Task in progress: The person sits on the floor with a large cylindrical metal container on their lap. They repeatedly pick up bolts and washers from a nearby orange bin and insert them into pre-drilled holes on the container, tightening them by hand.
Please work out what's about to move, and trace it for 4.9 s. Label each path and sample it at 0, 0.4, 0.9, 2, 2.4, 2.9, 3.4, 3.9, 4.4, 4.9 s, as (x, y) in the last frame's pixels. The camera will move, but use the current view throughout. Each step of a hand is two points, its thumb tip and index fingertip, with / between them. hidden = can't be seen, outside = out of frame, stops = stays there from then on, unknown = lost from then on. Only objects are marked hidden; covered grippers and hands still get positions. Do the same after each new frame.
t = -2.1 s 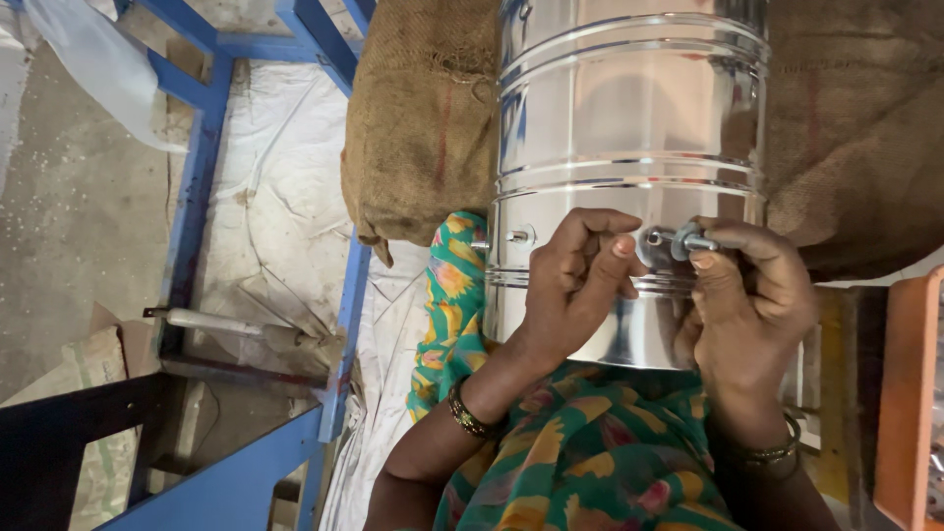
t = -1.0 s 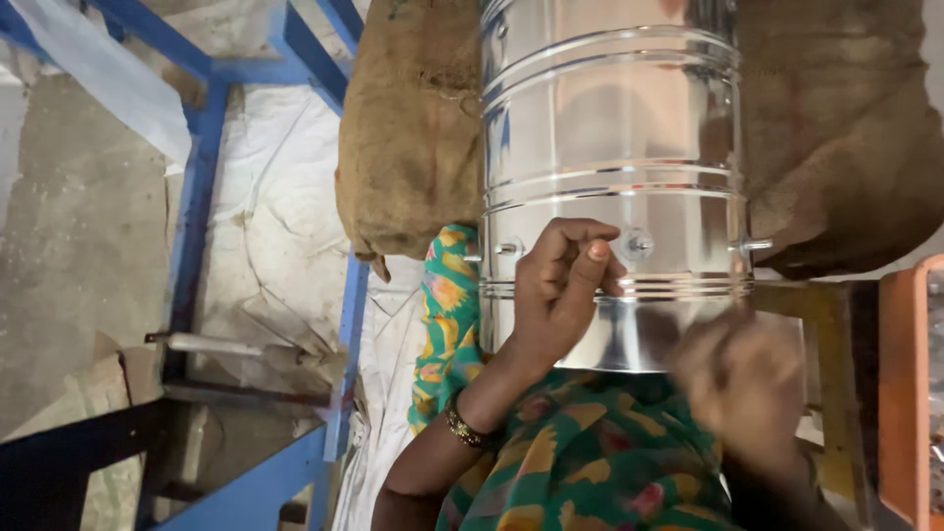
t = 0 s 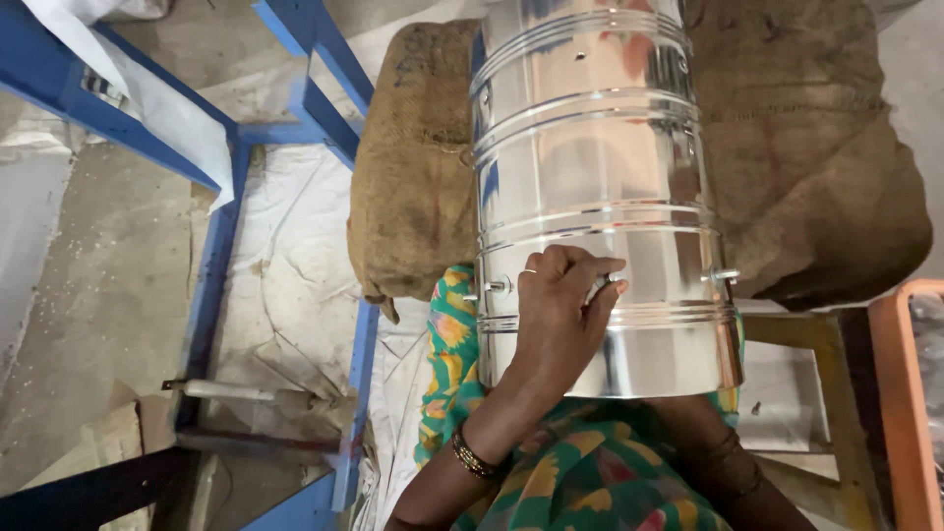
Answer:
right hand: (633, 315)/(615, 316) (643, 313)/(621, 310) (646, 314)/(622, 309) (657, 308)/(628, 297) (664, 308)/(631, 295) (663, 302)/(629, 288) (662, 300)/(624, 285) stops

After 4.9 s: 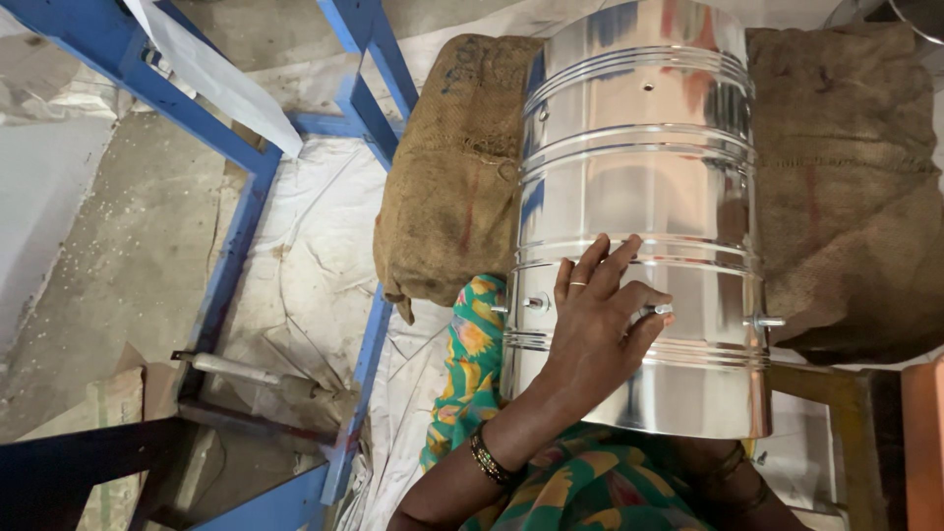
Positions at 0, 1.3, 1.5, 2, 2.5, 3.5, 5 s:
large ribbed steel cylinder: (637, 214) (638, 215) (639, 214) (637, 218) (638, 216) (637, 220) (596, 247)
steel bolt with washer: (661, 310) (661, 309) (662, 307) (660, 309) (658, 307) (601, 314) (632, 311)
left hand: (662, 322)/(660, 305) (664, 321)/(659, 304) (664, 321)/(658, 304) (665, 322)/(657, 305) (665, 321)/(658, 303) (628, 325)/(620, 296) (461, 95)/(429, 76)
right hand: (691, 334)/(652, 306) (689, 346)/(654, 313) (688, 348)/(655, 314) (685, 349)/(653, 314) (684, 352)/(655, 315) (657, 367)/(632, 327) (711, 405)/(695, 393)

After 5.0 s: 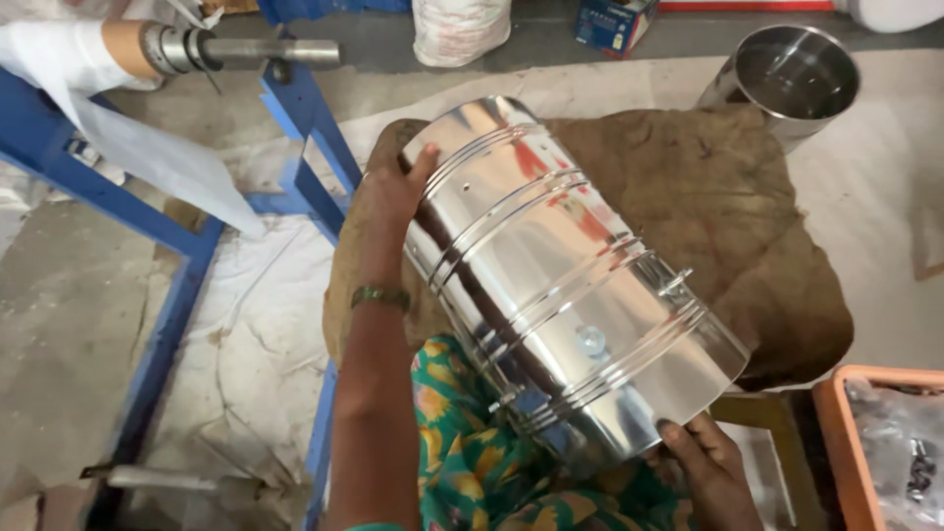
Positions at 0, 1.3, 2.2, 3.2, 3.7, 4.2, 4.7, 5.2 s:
large ribbed steel cylinder: (558, 280) (567, 198) (608, 203) (580, 181) (601, 185) stops
left hand: (433, 150)/(402, 135) (456, 354)/(457, 349) (551, 383)/(537, 349) (525, 341)/(542, 282) (603, 350)/(581, 269) (631, 314)/(620, 256) stops
right hand: (670, 420)/(654, 412) (664, 216)/(689, 173) (615, 352)/(595, 322) (662, 312)/(678, 286) (735, 393)/(748, 352) outside outside outside

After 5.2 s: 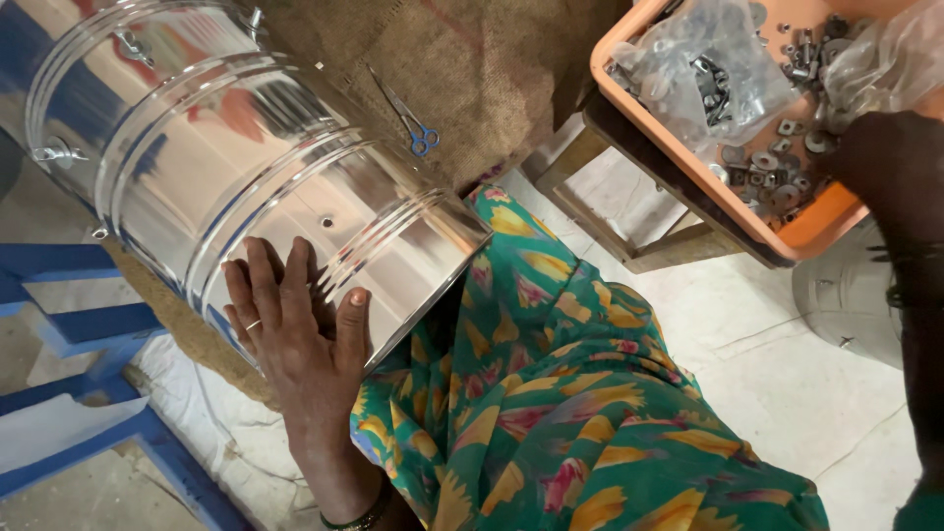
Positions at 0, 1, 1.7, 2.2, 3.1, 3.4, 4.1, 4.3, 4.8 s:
large ribbed steel cylinder: (236, 159) (233, 174) (259, 196) (259, 196) (259, 196) (259, 196) (261, 201) (251, 177) (268, 171)
steel bolt: hidden (709, 165) (492, 276) (486, 285) (421, 328) (194, 349) (231, 326) (259, 307) (338, 235)
flat steel washer: hidden hidden (532, 291) (519, 283) (430, 307) (204, 342) hidden hidden hidden
left hand: (364, 288)/(302, 246) (392, 302)/(353, 265) (492, 288)/(487, 247) (484, 291)/(489, 274) (424, 328)/(414, 315) (204, 352)/(192, 342) (248, 319)/(232, 308) (274, 304)/(265, 291) (340, 244)/(336, 214)
right hand: (818, 165)/(843, 160) (741, 149)/(726, 148) (540, 283)/(507, 261) (537, 285)/(500, 243) (521, 342)/(482, 234) (515, 316)/(472, 239) (492, 336)/(455, 316) (501, 315)/(469, 306) (676, 163)/(647, 149)

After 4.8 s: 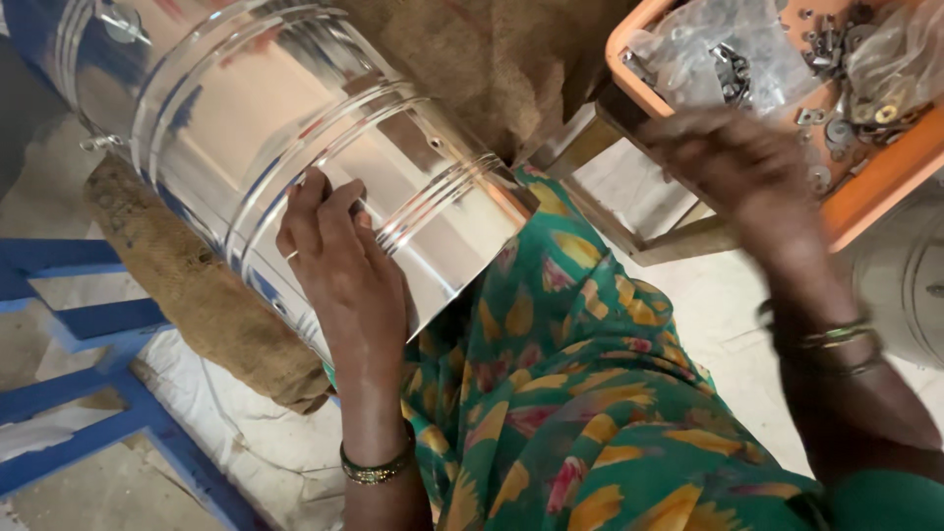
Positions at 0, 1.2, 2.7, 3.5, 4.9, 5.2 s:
large ribbed steel cylinder: (288, 148) (304, 108) (316, 116) (309, 124) (285, 146) (286, 147)
steel bolt: (357, 211) hidden (306, 255) stops
left hand: (359, 221)/(356, 189) (335, 235)/(342, 218) (323, 243)/(285, 227) (324, 244)/(281, 219) (322, 248)/(297, 252) (318, 253)/(285, 249)
right hand: (702, 145)/(673, 130) (862, 174)/(824, 171) (895, 55)/(902, 36) (845, 16)/(850, 15) (404, 198)/(377, 194) (427, 211)/(402, 205)

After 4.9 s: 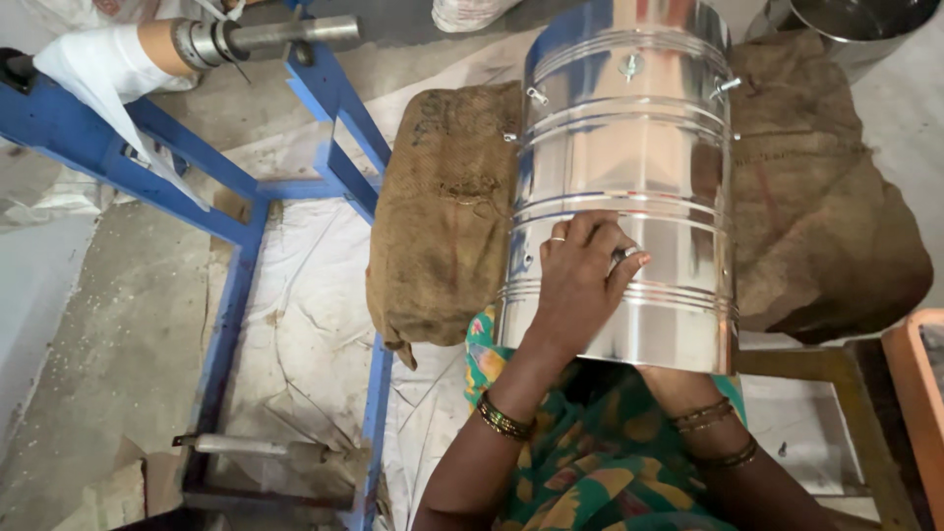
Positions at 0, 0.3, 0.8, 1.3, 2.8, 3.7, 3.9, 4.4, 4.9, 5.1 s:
steel bolt: (630, 252) (629, 253) (631, 255) (634, 258) (644, 261) stops
left hand: (643, 262)/(627, 248) (640, 262)/(624, 240) (639, 266)/(631, 253) (640, 268)/(630, 256) (651, 271)/(638, 259) stops
right hand: (658, 279)/(635, 259) (665, 302)/(644, 281) (708, 300)/(673, 278) (692, 308)/(663, 292) (688, 306)/(662, 290) stops

